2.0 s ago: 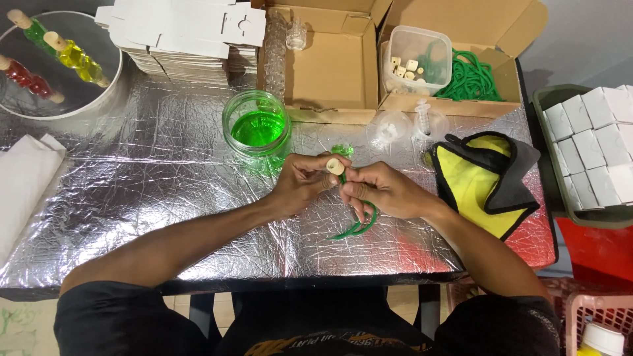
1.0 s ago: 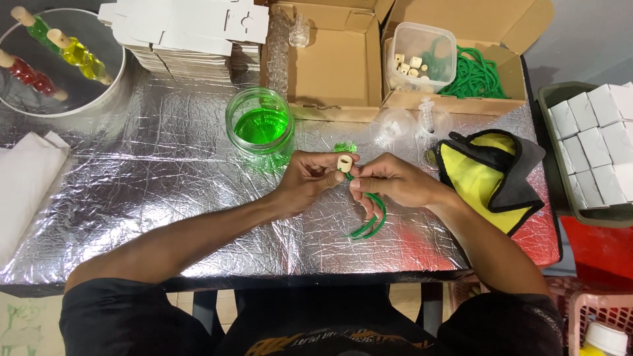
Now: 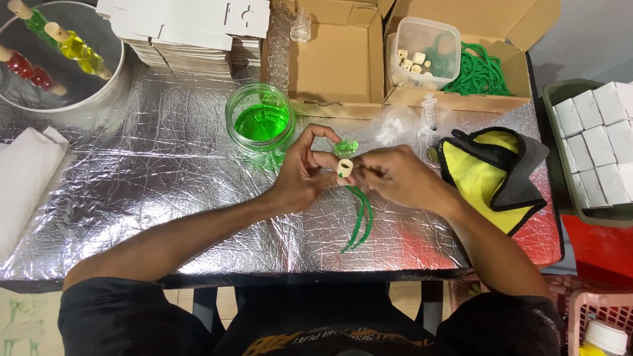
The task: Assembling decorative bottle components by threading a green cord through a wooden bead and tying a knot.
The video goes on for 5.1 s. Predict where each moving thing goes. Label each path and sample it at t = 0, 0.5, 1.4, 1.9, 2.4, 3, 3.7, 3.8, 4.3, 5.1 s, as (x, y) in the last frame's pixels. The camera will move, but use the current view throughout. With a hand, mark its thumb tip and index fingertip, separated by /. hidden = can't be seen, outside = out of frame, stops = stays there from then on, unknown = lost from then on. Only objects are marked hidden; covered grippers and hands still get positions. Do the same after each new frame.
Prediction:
green cord: (363, 206) (353, 225) (350, 209) (357, 177) (383, 150) (375, 184) (365, 182) (365, 179) (333, 183) (337, 181)
large wooden bead cap: (344, 168) (353, 183) (345, 164) (327, 146) (327, 156) (313, 188) (298, 223) (298, 222) (282, 237) (285, 243)
left hand: (352, 181)/(342, 141) (356, 196)/(353, 149) (351, 178)/(346, 144) (330, 153)/(330, 136) (341, 161)/(349, 162) (341, 187)/(356, 161) (355, 187)/(360, 184) (354, 184)/(356, 181) (361, 193)/(364, 180) (360, 186)/(371, 180)
right hand: (362, 180)/(357, 186) (359, 183)/(350, 181) (365, 182)/(356, 190) (367, 184)/(358, 192) (421, 138)/(409, 148) (408, 175)/(393, 178) (398, 181)/(380, 184) (403, 176)/(384, 174) (365, 191)/(355, 190) (375, 184)/(361, 183)

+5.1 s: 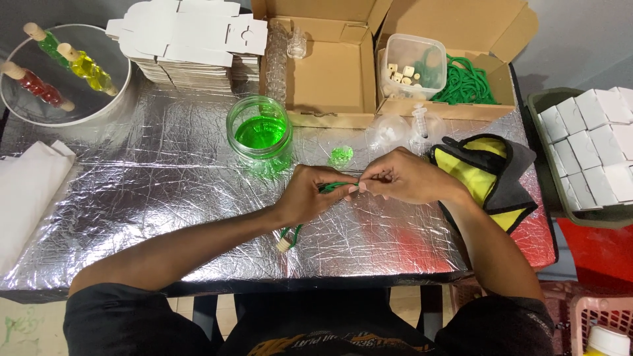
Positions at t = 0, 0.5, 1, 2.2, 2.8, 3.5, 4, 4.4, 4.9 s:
small wooden bead: hidden hidden hidden (363, 170) (360, 173) (357, 175) (353, 179) (347, 173) (344, 174)
left hand: (353, 189)/(363, 184) (350, 186)/(361, 174) (350, 184)/(358, 173) (346, 183)/(352, 176) (347, 186)/(353, 179) (345, 188)/(351, 182) (344, 187)/(351, 183) (346, 180)/(349, 167) (349, 180)/(349, 163)
right hand: (367, 188)/(355, 187) (366, 177)/(362, 184) (361, 175)/(360, 182) (365, 178)/(353, 168) (362, 182)/(358, 175) (358, 184)/(353, 177) (357, 184)/(352, 177) (356, 175)/(348, 170) (357, 178)/(346, 163)

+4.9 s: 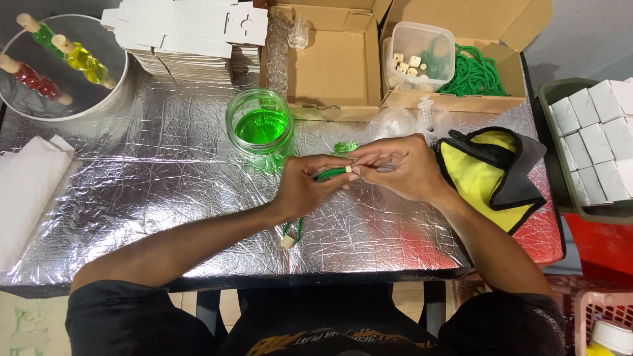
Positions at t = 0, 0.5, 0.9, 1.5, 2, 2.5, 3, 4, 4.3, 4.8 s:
right hand: (361, 173)/(351, 158) (363, 161)/(356, 152) (364, 161)/(360, 150) (359, 169)/(352, 139) (364, 164)/(358, 132) (362, 166)/(354, 156) (364, 161)/(359, 160) (368, 160)/(356, 153) (367, 163)/(357, 156) (366, 164)/(359, 160)

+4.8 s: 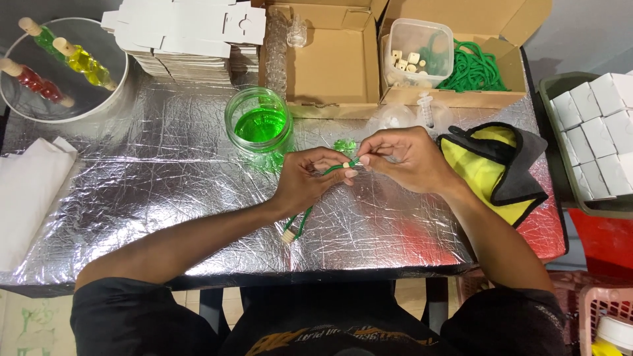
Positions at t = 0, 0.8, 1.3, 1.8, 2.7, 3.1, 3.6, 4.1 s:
green cord: (331, 169) (340, 170) (409, 124) (404, 126) (368, 168) (373, 164) (374, 162) (377, 155)
large wooden bead cap: (288, 235) (293, 225) (311, 193) (329, 163) (340, 164) (340, 158) stops
small wooden bead: (346, 165) (346, 166) (348, 167) (341, 158) (350, 165) (353, 161) (358, 158) (358, 156)
left hand: (354, 173)/(352, 161) (353, 174)/(350, 164) (355, 175)/(353, 166) (347, 164)/(345, 160) (343, 162)/(342, 148) (349, 169)/(350, 152) (348, 168)/(348, 150) (347, 167)/(344, 148)
right hand: (364, 161)/(357, 157) (374, 148)/(369, 148) (482, 78)/(479, 90) (465, 93)/(466, 104) (350, 177)/(342, 158) (354, 166)/(345, 157) (363, 167)/(354, 154) (359, 161)/(354, 152)

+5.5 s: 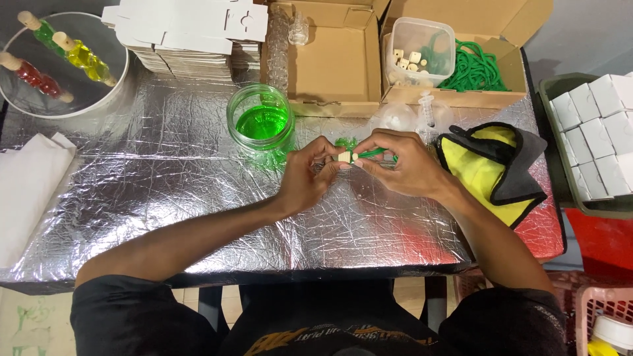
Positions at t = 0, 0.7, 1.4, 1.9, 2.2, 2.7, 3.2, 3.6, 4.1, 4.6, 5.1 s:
green cord: (373, 153) (371, 152) (376, 133) (385, 132) (391, 131) (402, 131) (397, 133) (391, 136) (387, 138) (383, 137) (390, 143)
large wooden bead cap: (344, 156) (350, 160) (356, 150) (360, 143) (362, 139) (379, 127) (374, 128) (369, 136) (365, 140) (366, 140) (369, 144)
small wooden bead: (355, 156) (360, 156) (365, 148) (368, 142) (370, 139) (391, 124) (386, 128) (379, 131) (375, 136) (377, 136) (379, 140)
left hand: (348, 163)/(344, 155) (352, 171)/(343, 155) (338, 156)/(354, 159) (345, 163)/(345, 127) (350, 162)/(351, 134) (344, 153)/(348, 140) (333, 147)/(336, 125) (331, 146)/(334, 135) (332, 146)/(334, 136) (340, 155)/(341, 137) (344, 160)/(343, 142)
right hand: (358, 163)/(351, 154) (356, 169)/(342, 150) (359, 147)/(348, 136) (360, 145)/(351, 136) (359, 145)/(351, 132) (377, 125)/(363, 115) (372, 134)/(372, 118) (370, 142)/(363, 130) (366, 147)/(359, 137) (368, 146)/(357, 133) (367, 148)/(359, 139)

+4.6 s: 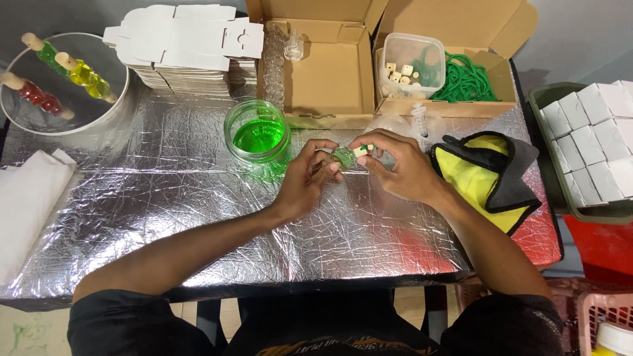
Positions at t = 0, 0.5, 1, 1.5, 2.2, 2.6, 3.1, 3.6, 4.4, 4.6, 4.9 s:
green cord: (376, 148) (383, 154) (386, 158) (386, 157) (384, 160) (382, 168) (381, 168) (383, 168) (382, 176) stops
large wooden bead cap: (360, 151) (362, 155) (363, 158) (363, 157) (360, 162) (358, 171) (361, 171) (364, 173) (360, 179) stops
small wooden bead: (370, 147) (372, 151) (373, 155) (373, 155) (368, 156) (365, 165) (368, 165) (369, 167) (365, 174) stops
small glass bottle of green liquid: (343, 157) (346, 161) (347, 168) (348, 165) (349, 172) (353, 183) (350, 179) (353, 183) (352, 189) stops
left hand: (335, 166)/(336, 149) (339, 172)/(338, 154) (349, 188)/(342, 164) (348, 183)/(339, 151) (351, 187)/(351, 156) (342, 177)/(358, 155) (346, 201)/(355, 167) (346, 198)/(350, 172) (347, 191)/(360, 160) (347, 198)/(357, 155) (351, 200)/(356, 152)
right hand: (362, 158)/(351, 146) (361, 160)/(353, 151) (358, 163)/(357, 151) (358, 161)/(355, 151) (361, 170)/(355, 155) (366, 177)/(348, 167) (367, 176)/(350, 165) (366, 177)/(353, 169) (364, 182)/(350, 176) stops

